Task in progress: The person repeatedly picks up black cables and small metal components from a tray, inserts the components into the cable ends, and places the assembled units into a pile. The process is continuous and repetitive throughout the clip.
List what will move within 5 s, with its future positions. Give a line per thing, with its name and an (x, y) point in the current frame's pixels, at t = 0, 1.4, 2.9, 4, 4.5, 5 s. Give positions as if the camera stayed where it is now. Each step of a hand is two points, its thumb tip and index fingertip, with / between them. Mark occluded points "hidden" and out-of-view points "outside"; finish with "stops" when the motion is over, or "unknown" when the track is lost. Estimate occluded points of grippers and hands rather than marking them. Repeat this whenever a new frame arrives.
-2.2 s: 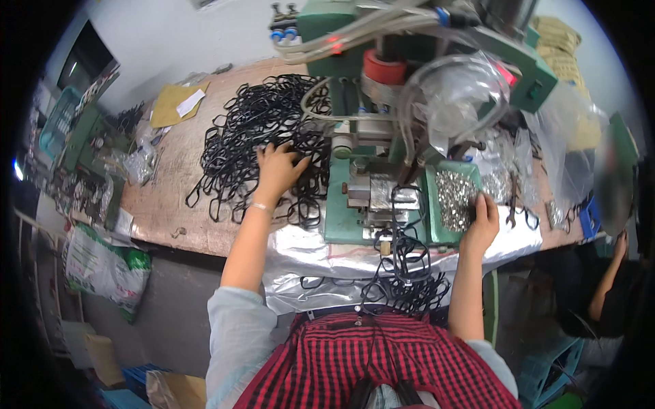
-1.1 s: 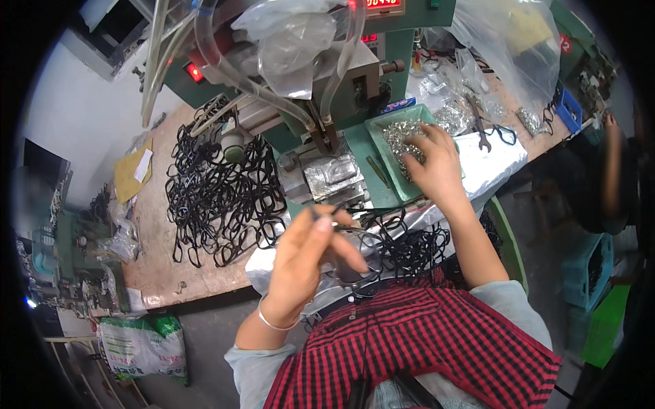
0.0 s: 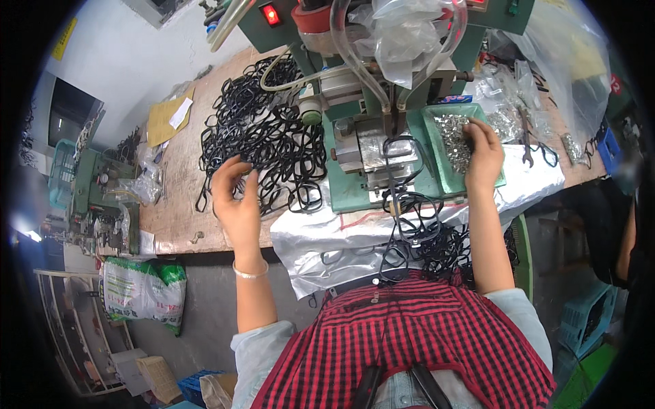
black eyeglass frame: hidden (307, 136) (397, 184) (397, 184) hidden hidden
black eyeglass frame: hidden hidden hidden (252, 153) (292, 103) (402, 172)
left hand: (257, 175)/(249, 166) (294, 144)/(275, 133) (330, 233)/(324, 223) (251, 148)/(250, 149) (282, 115)/(265, 109) (405, 198)/(396, 199)
right hand: (475, 128)/(471, 121) (396, 135)/(406, 105) (470, 148)/(472, 140) (406, 130)/(415, 117) (393, 137)/(402, 106) (457, 149)/(460, 141)

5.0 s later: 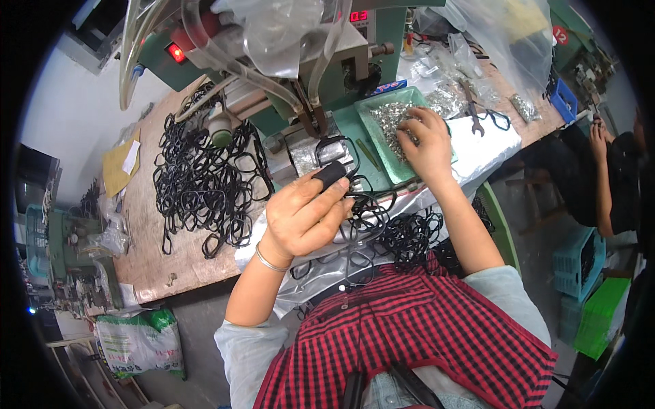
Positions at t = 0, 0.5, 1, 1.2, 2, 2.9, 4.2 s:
black eyeglass frame: hidden hidden hidden hidden (170, 181) (335, 176) (332, 181)
left hand: (349, 201)/(339, 204) (331, 236)/(300, 210) (229, 187)/(225, 182) (199, 174)/(199, 170) (173, 197)/(169, 190) (337, 206)/(342, 202) (308, 202)/(347, 217)
right hand: (400, 137)/(401, 128) (412, 118)/(413, 112) (406, 125)/(405, 118) (424, 140)/(422, 134) (332, 150)/(330, 108) (406, 122)/(408, 117) (337, 137)/(342, 102)

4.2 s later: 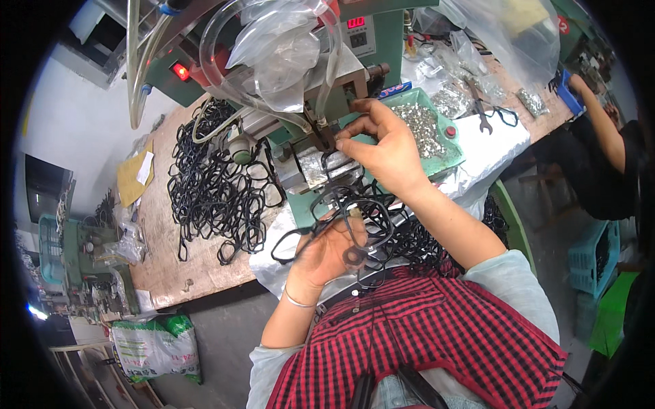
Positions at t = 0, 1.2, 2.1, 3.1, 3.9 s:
black eyeglass frame: (330, 225) (231, 197) (214, 148) (348, 179) (344, 177)
black eyeglass frame: (358, 217) (218, 222) (187, 168) (368, 216) (371, 196)
left hand: (319, 207)/(357, 221) (240, 202)/(220, 192) (218, 165)/(189, 154) (347, 213)/(344, 206) (356, 228)/(352, 228)
right hand: (343, 144)/(347, 109) (438, 128)/(431, 126) (327, 148)/(336, 117) (416, 129)/(417, 124) (421, 137)/(420, 129)

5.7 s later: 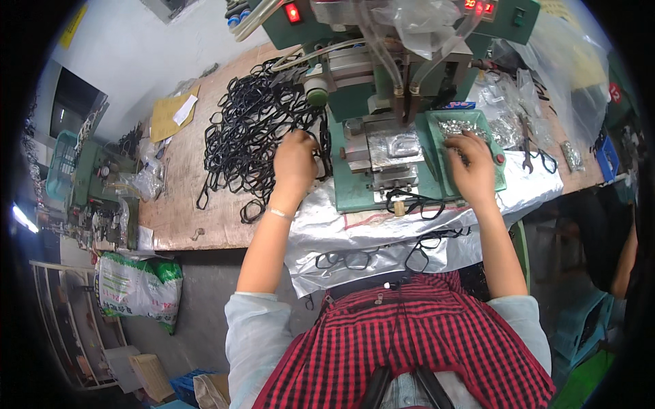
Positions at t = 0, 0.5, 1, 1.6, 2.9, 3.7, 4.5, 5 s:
black eyeglass frame: (311, 153) (265, 195) (402, 185) (427, 189) hidden hidden hidden hidden
black eyeglass frame: hidden hidden hidden hidden (285, 123) (413, 180) (403, 187) (403, 187)
left hand: (306, 154)/(313, 146) (296, 165)/(294, 153) (413, 201)/(411, 194) (250, 199)/(240, 191) (276, 129)/(265, 110) (406, 200)/(409, 198) (259, 145)/(267, 141) (279, 129)/(270, 126)
right hand: (456, 152)/(454, 144) (473, 168)/(478, 161) (475, 145)/(477, 141) (480, 154)/(481, 146) (403, 137)/(411, 104) (466, 149)/(469, 141) (468, 152)/(467, 144) (426, 137)/(427, 116)

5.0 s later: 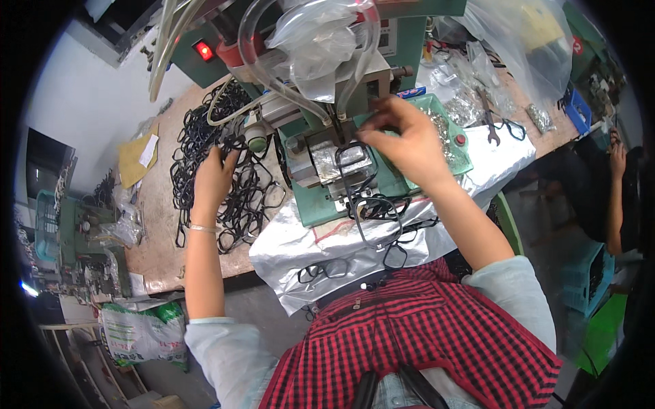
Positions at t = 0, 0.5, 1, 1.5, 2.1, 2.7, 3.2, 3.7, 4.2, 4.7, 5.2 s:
black eyeglass frame: (227, 151) (163, 220) (358, 188) (360, 192) (360, 192) hidden hidden hidden hidden hidden hidden
black eyeglass frame: hidden hidden hidden hidden hidden (208, 167) (221, 128) (222, 123) (360, 190) stops
left hand: (234, 156)/(226, 155) (174, 220)/(170, 209) (357, 203)/(365, 203) (248, 232)/(246, 226) (262, 172)/(267, 166) (219, 169)/(209, 149) (220, 137)/(217, 123) (227, 140)/(226, 125) (351, 180)/(369, 191) (338, 204)/(353, 211) (275, 152)/(269, 152)
right hand: (371, 137)/(369, 115) (348, 147)/(352, 109) (420, 141)/(422, 133) (432, 135)/(432, 128) (416, 138)/(413, 130) (347, 141)/(351, 106) (346, 144)/(358, 118) (341, 147)/(350, 117) (421, 139)/(426, 133) (418, 125)/(417, 118) (421, 128)/(421, 121)

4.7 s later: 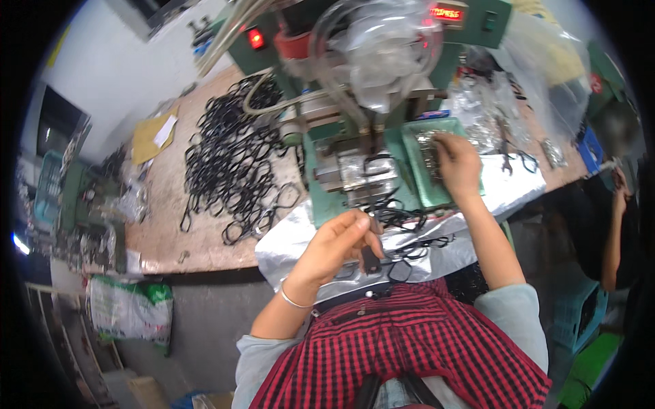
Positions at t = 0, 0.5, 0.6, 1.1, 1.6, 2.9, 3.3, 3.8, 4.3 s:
black eyeglass frame: hidden hidden hidden (275, 179) (256, 122) (378, 204) (378, 204) (378, 204) hidden
black eyeglass frame: hidden hidden hidden hidden hidden hidden (258, 168) (246, 166) (276, 151)
left hand: (359, 211)/(371, 220) (296, 151)/(290, 151) (283, 149)/(279, 147) (272, 165)/(271, 165) (246, 142)/(240, 125) (287, 156)/(279, 157) (269, 168)/(263, 162) (250, 163)/(247, 146) (276, 160)/(276, 141)
right hand: (440, 146)/(441, 139) (443, 149)/(444, 142) (458, 158)/(458, 151) (396, 146)/(396, 125) (377, 153)/(389, 116) (437, 151)/(436, 143) (450, 173)/(446, 163) (381, 152)/(395, 113) (371, 154)/(386, 116)

